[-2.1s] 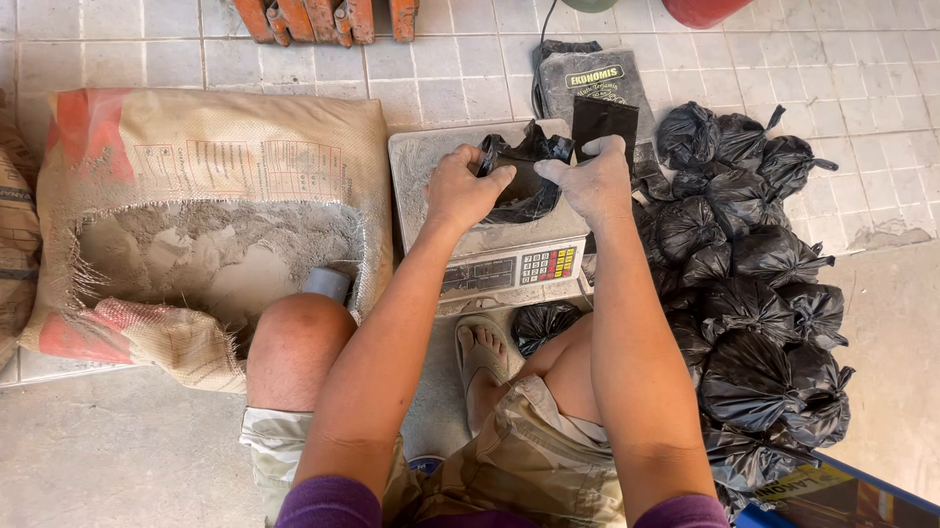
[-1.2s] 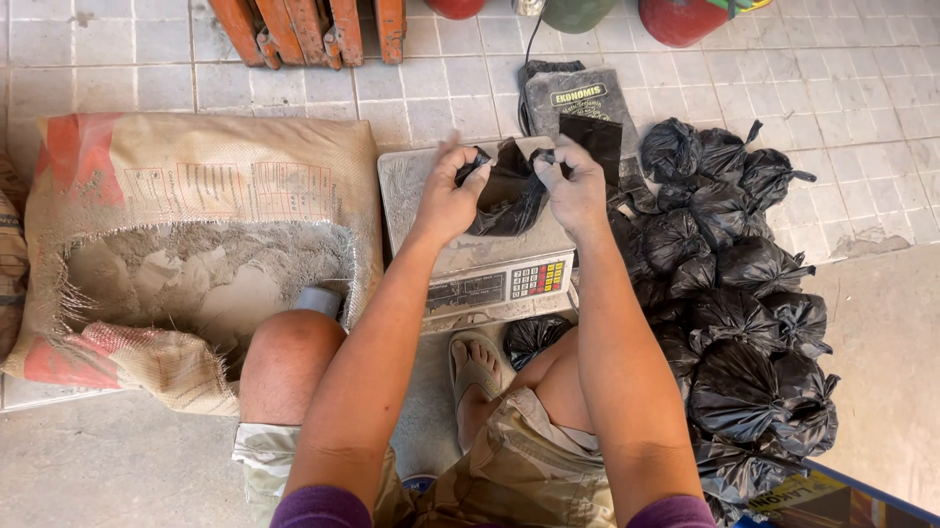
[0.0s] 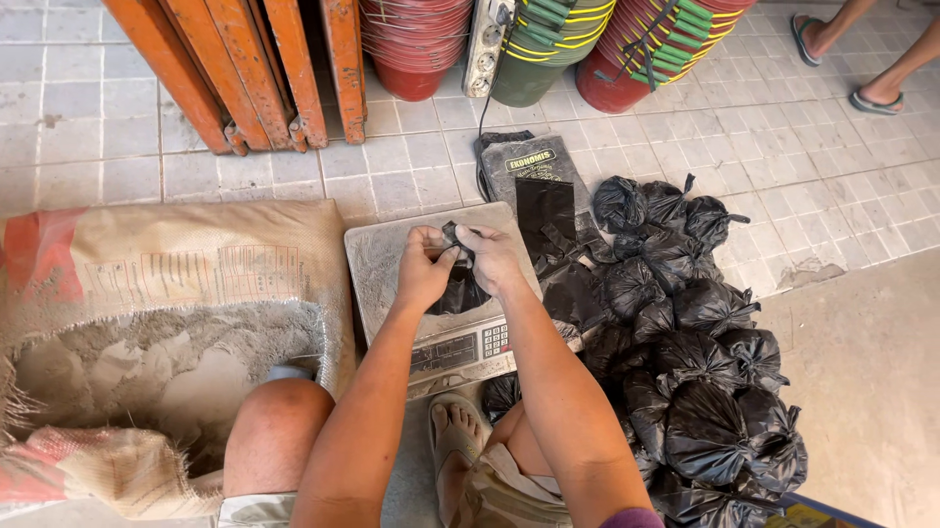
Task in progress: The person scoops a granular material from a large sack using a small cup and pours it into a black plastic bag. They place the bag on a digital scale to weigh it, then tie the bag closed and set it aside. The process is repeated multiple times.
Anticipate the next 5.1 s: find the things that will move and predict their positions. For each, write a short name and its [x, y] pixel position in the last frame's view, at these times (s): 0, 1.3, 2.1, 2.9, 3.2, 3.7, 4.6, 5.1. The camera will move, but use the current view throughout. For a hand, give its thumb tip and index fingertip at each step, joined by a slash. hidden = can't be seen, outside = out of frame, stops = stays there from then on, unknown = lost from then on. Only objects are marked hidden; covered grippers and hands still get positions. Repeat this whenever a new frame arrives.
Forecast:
filled black plastic bag: [460, 279] [452, 282] [452, 287] [448, 295] [446, 294] [442, 282] [563, 302] [760, 401]
left hand: [452, 248]/[440, 236] [398, 254]/[404, 260] [459, 258]/[453, 243] [451, 270]/[457, 263] [454, 250]/[457, 258] [422, 254]/[399, 242] [575, 343]/[579, 286] [767, 446]/[772, 377]
right hand: [452, 227]/[453, 227] [486, 299]/[495, 300] [461, 257]/[453, 248] [465, 271]/[460, 265] [458, 261]/[459, 264] [433, 304]/[446, 259] [591, 306]/[583, 302] [813, 416]/[812, 424]

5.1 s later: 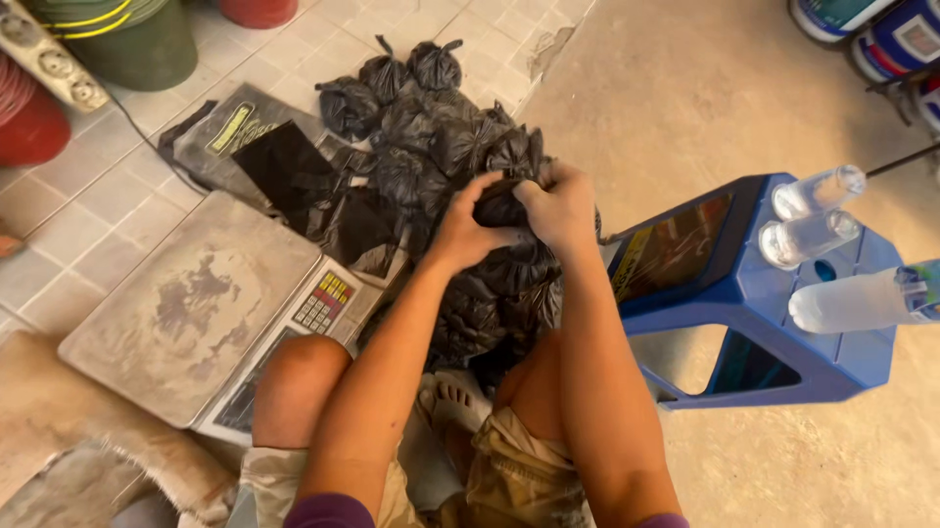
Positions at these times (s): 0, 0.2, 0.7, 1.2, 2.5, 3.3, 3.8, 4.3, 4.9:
filled black plastic bag: [502, 204] [531, 191] [483, 213] [407, 287] [404, 338] [397, 343] stops
black plastic bag: hidden hidden hidden [361, 222] [361, 222] [361, 222] [361, 222] [362, 222] [341, 204]
left hand: [521, 237]/[498, 177] [539, 215]/[515, 168] [491, 230]/[481, 191] [390, 296]/[385, 266] [398, 328]/[391, 307] [381, 321]/[373, 297] [371, 303]/[351, 267] [355, 300]/[347, 270] [359, 298]/[349, 268]
right hand: [533, 188]/[537, 195] [562, 187]/[566, 198] [508, 203]/[521, 217] [405, 283]/[418, 280] [394, 294]/[394, 281] [373, 300]/[379, 286] [378, 278]/[378, 258] [368, 260]/[368, 251] [358, 216]/[368, 211]

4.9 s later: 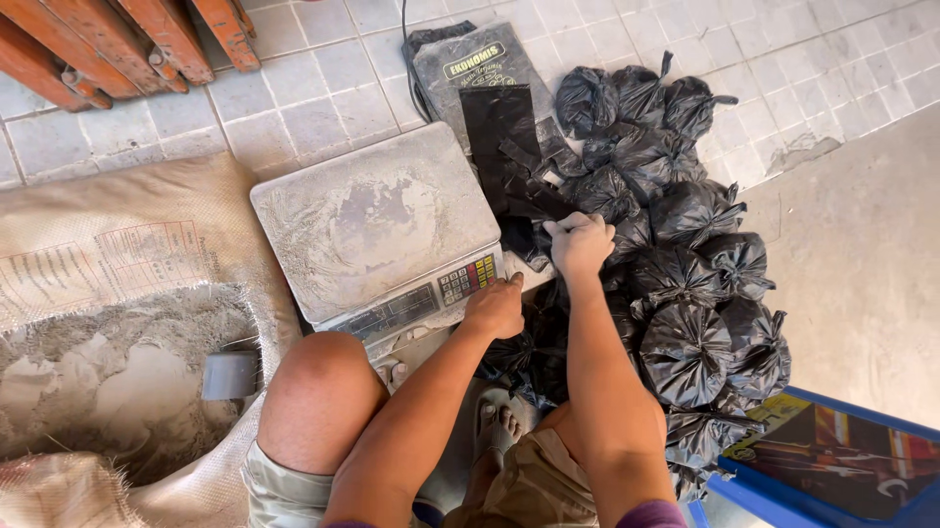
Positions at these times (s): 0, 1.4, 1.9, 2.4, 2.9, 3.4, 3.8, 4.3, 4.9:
black plastic bag: [540, 205] [230, 261] [35, 330] outside [22, 365] [28, 412] [108, 390] [69, 359] [32, 324]
left hand: [515, 310]/[518, 274] [172, 280]/[159, 269] outside outside outside outside [34, 348]/[13, 343] [42, 339]/[21, 337] outside
right hand: [549, 226]/[561, 228] [205, 259]/[258, 202] outside/[58, 284] outside outside [4, 369]/[12, 366] [32, 327]/[32, 294] [35, 323]/[34, 315] [98, 232]/[99, 213]

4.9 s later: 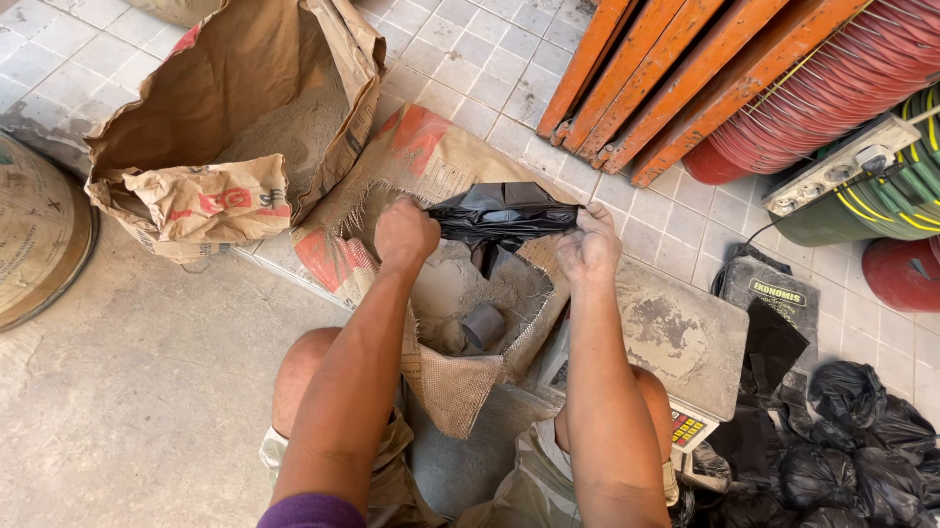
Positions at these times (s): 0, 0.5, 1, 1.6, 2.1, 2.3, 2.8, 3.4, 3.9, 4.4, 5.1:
black plastic bag: [499, 220] [484, 281] [463, 246] [454, 250] [444, 285] [447, 271] [449, 270] [445, 270] [437, 266] [426, 272] [446, 315]
small gray cup: [482, 326] [482, 326] [482, 326] [482, 326] [477, 318] [491, 292] [491, 284] hidden hidden hidden [414, 239]
left hand: [425, 216]/[419, 218] [486, 242]/[483, 235] [439, 204]/[440, 196] [414, 245]/[419, 236] [415, 293]/[422, 263] [413, 290]/[421, 257] [417, 291]/[424, 250] [425, 291]/[424, 247] [418, 290]/[417, 249] [412, 296]/[408, 256] [425, 314]/[431, 288]
right hand: [576, 212]/[588, 205] [507, 239]/[510, 225] [518, 264]/[506, 263] [483, 252]/[480, 249] [465, 338]/[484, 302] [473, 301]/[509, 291] [507, 269]/[504, 291] [528, 249]/[543, 267] [503, 209]/[516, 208] [426, 197]/[443, 206] [429, 262]/[425, 225]

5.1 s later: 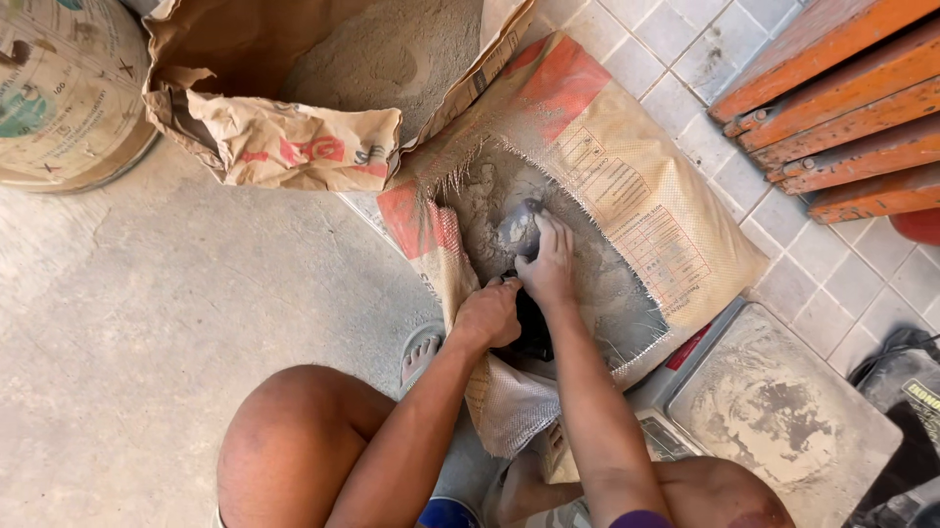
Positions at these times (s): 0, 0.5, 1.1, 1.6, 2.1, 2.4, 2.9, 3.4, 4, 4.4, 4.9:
black plastic bag: [529, 323] [530, 322] [532, 321] [527, 312] [533, 313] [517, 321] [530, 319] [563, 306] [566, 321] [563, 312] [568, 308]
small gray cup: [521, 230] [531, 220] [543, 236] [486, 237] [479, 229] [494, 238] [533, 237] [593, 291] [585, 317] [594, 300] [591, 297]
left hand: [505, 316]/[518, 283] [518, 319]/[517, 290] [512, 310]/[508, 314] [495, 325]/[492, 334] [491, 335]/[485, 340] [488, 328]/[484, 334] [497, 297]/[503, 282] [554, 300]/[567, 251] [542, 336]/[542, 292] [547, 313]/[550, 272] [542, 294]/[540, 258]
right hand: [527, 257]/[539, 215] [536, 245]/[552, 212] [528, 248]/[569, 225] [471, 246]/[512, 227] [452, 237]/[490, 224] [466, 238]/[496, 228] [546, 242]/[553, 236] [601, 295]/[602, 281] [587, 325]/[602, 287] [588, 316]/[599, 286] [589, 291]/[616, 275]

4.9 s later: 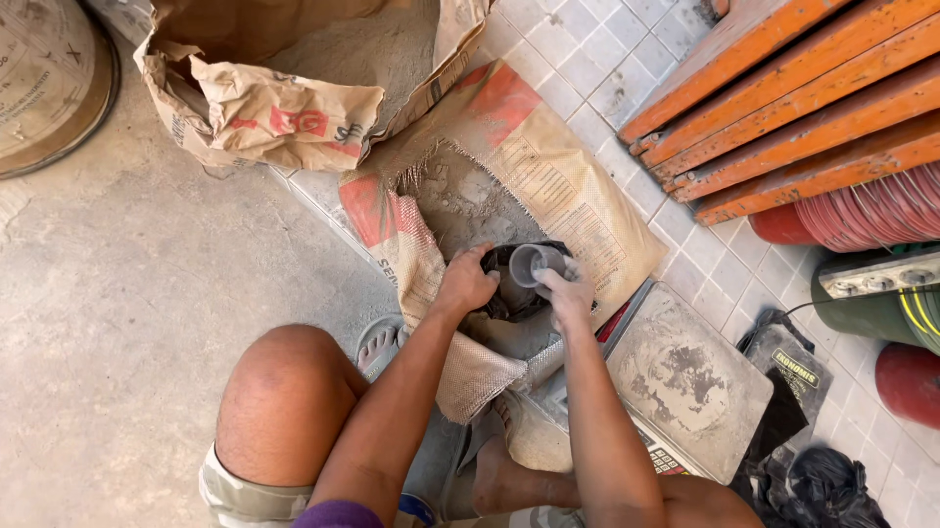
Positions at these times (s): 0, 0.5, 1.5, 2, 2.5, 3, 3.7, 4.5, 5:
black plastic bag: [514, 282] [506, 284] [506, 284] [506, 284] [506, 284] [507, 301] [511, 294] [484, 296] [515, 290]
small gray cup: [535, 265] [506, 216] [432, 207] [435, 224] [487, 227] [541, 273] [536, 284] [511, 233] [462, 249]
left hand: [492, 270]/[489, 242] [467, 232]/[459, 211] [401, 237]/[395, 226] [402, 232]/[397, 221] [476, 253]/[473, 237] [497, 301]/[465, 282] [484, 284]/[478, 280] [485, 320]/[484, 323] [466, 334]/[467, 332]
right hand: [531, 268]/[553, 257] [484, 220]/[516, 206] [415, 218]/[442, 205] [425, 223]/[430, 217] [495, 230]/[501, 233] [550, 278]/[554, 275] [526, 305]/[556, 278] [496, 239]/[536, 221] [461, 261]/[480, 249]

